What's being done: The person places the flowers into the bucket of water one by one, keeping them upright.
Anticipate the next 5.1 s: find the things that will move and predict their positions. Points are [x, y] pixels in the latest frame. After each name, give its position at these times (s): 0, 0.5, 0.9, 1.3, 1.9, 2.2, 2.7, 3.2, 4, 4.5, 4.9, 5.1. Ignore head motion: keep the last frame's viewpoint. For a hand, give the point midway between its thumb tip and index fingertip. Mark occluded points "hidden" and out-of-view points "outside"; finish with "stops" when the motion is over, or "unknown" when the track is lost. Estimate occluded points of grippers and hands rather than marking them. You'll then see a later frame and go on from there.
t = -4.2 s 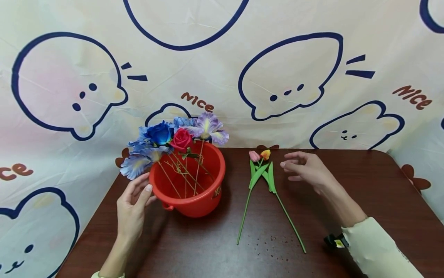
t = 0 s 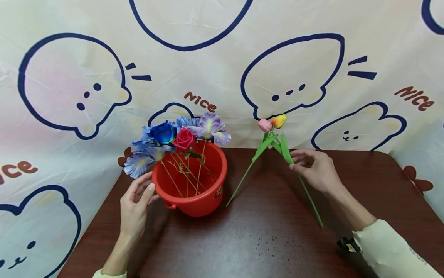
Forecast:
pink and yellow tulip pair: [275, 145] [275, 150] [280, 151] [283, 158] [284, 153] [281, 146] [282, 131] [279, 123] [265, 107] [264, 96] [268, 97] [266, 91]
right hand: [286, 162] [286, 165] [292, 164] [294, 170] [296, 167] [294, 159] [290, 145] [287, 135] [272, 122] [274, 110] [277, 108] [275, 104]

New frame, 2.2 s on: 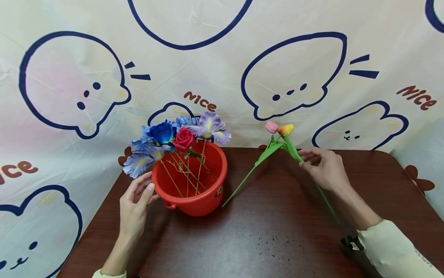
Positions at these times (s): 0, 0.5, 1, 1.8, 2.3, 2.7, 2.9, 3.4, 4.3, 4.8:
pink and yellow tulip pair: [282, 146] [283, 131] [279, 122] [265, 107] [264, 96] [268, 96] [266, 91] [262, 66] [217, 67] [200, 76]
right hand: [295, 159] [290, 145] [287, 135] [272, 121] [274, 109] [277, 108] [276, 104] [272, 81] [226, 81] [210, 87]

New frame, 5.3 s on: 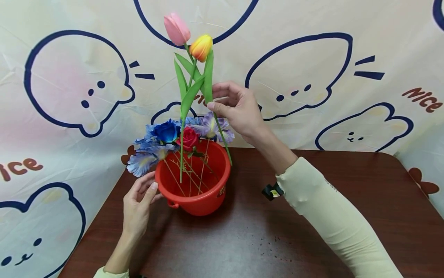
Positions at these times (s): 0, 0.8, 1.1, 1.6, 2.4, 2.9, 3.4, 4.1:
pink and yellow tulip pair: [197, 85] [184, 83] [185, 103] [187, 117] [187, 134] [191, 138] stops
right hand: [205, 97] [194, 96] [192, 112] [194, 126] [196, 142] [203, 137] [218, 138] [267, 151]

